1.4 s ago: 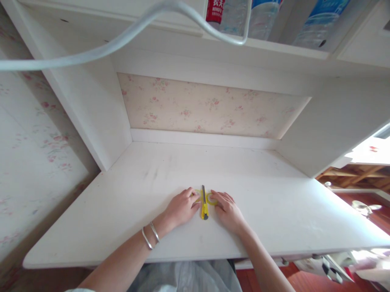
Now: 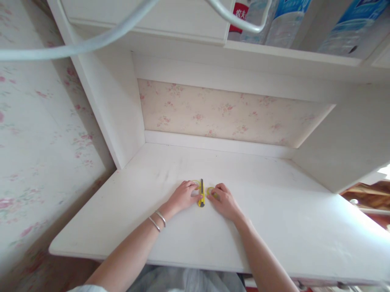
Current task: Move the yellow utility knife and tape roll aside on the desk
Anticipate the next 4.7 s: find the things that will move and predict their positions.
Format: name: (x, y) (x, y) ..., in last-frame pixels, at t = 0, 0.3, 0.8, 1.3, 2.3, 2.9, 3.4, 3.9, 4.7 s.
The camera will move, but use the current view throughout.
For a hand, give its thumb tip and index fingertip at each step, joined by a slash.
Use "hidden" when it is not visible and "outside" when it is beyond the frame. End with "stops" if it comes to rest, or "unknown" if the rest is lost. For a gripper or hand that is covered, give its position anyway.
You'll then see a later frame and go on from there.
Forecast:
yellow tape roll: (211, 192) (210, 190) (213, 189) (215, 188) (218, 191) (216, 190) (215, 190) (214, 190) (234, 188)
yellow tape roll: (196, 185) (197, 185) (201, 184) (202, 184) (217, 187) (216, 186) (215, 186) (214, 186) (234, 184)
left hand: (203, 197)/(202, 188) (204, 197)/(202, 188) (208, 195)/(205, 189) (208, 196)/(206, 190) (213, 188)/(217, 189) (205, 188)/(210, 188) (204, 194)/(206, 193) (207, 196)/(206, 193) (207, 196)/(207, 194)
right hand: (210, 196)/(211, 195) (218, 195)/(211, 186) (219, 193)/(213, 191) (222, 192)/(214, 188) (224, 191)/(217, 183) (219, 191)/(215, 189) (219, 193)/(214, 189) (219, 193)/(214, 189) (237, 191)/(233, 189)

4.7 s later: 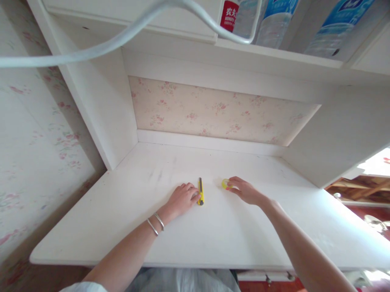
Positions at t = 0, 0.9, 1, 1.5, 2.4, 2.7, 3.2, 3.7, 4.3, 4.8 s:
yellow utility knife: (200, 191) (202, 191) (203, 190) (243, 192) (247, 198) stops
yellow tape roll: (226, 187) (252, 194) stops
yellow tape roll: (226, 182) (252, 191) stops
left hand: (200, 196)/(200, 194) (206, 199)/(198, 199) (206, 199)/(199, 200) (249, 204)/(242, 205) (211, 201)/(205, 205) (190, 196)/(189, 198) stops
right hand: (230, 189)/(226, 188) (259, 197)/(254, 188) (262, 195)/(256, 185) (269, 197)/(266, 193) (235, 210)/(230, 207) (195, 197)/(187, 190) stops

